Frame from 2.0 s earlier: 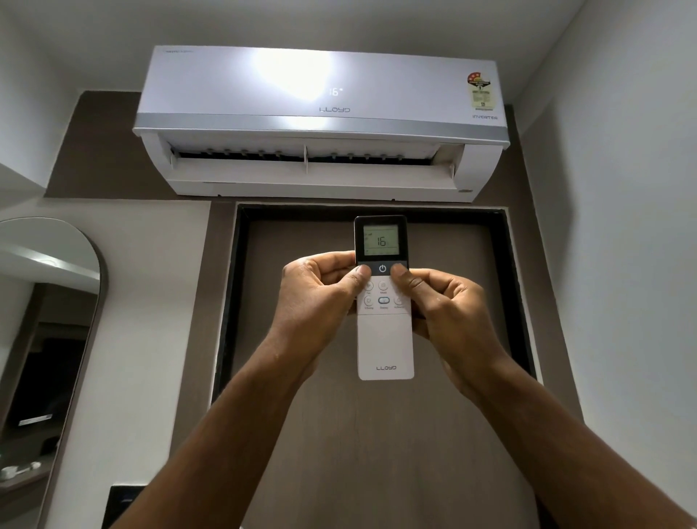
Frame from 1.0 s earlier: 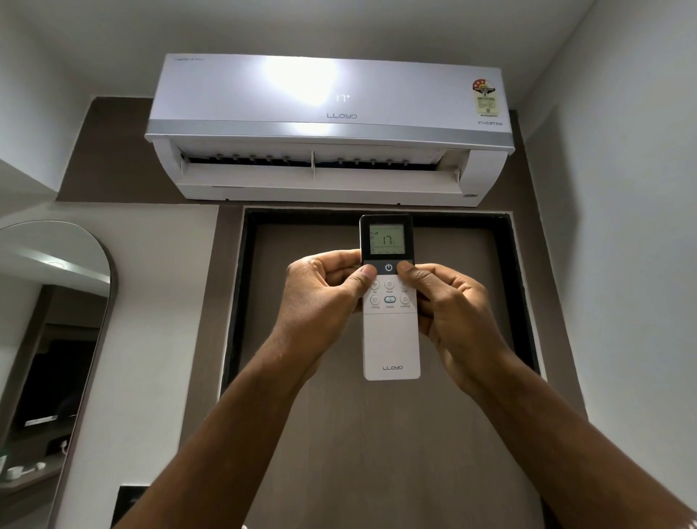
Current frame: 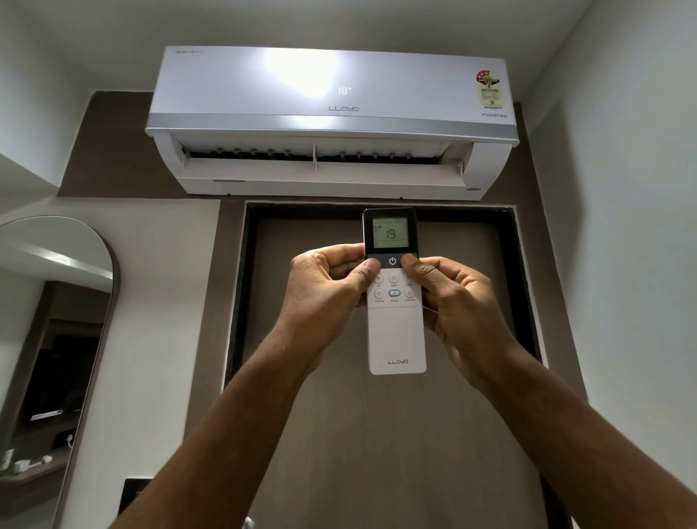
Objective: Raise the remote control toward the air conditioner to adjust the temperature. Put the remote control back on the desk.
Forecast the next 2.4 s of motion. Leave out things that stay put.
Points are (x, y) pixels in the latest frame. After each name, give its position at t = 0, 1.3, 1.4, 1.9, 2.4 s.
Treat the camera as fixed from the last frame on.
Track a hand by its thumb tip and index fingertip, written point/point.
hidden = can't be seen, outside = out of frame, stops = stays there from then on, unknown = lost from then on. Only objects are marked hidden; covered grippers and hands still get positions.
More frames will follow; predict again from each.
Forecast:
white air conditioner remote control: (393, 291) outside outside hidden hidden
left hand: (374, 267)/(372, 251) outside outside unknown
right hand: (410, 261)/(402, 274) outside outside unknown

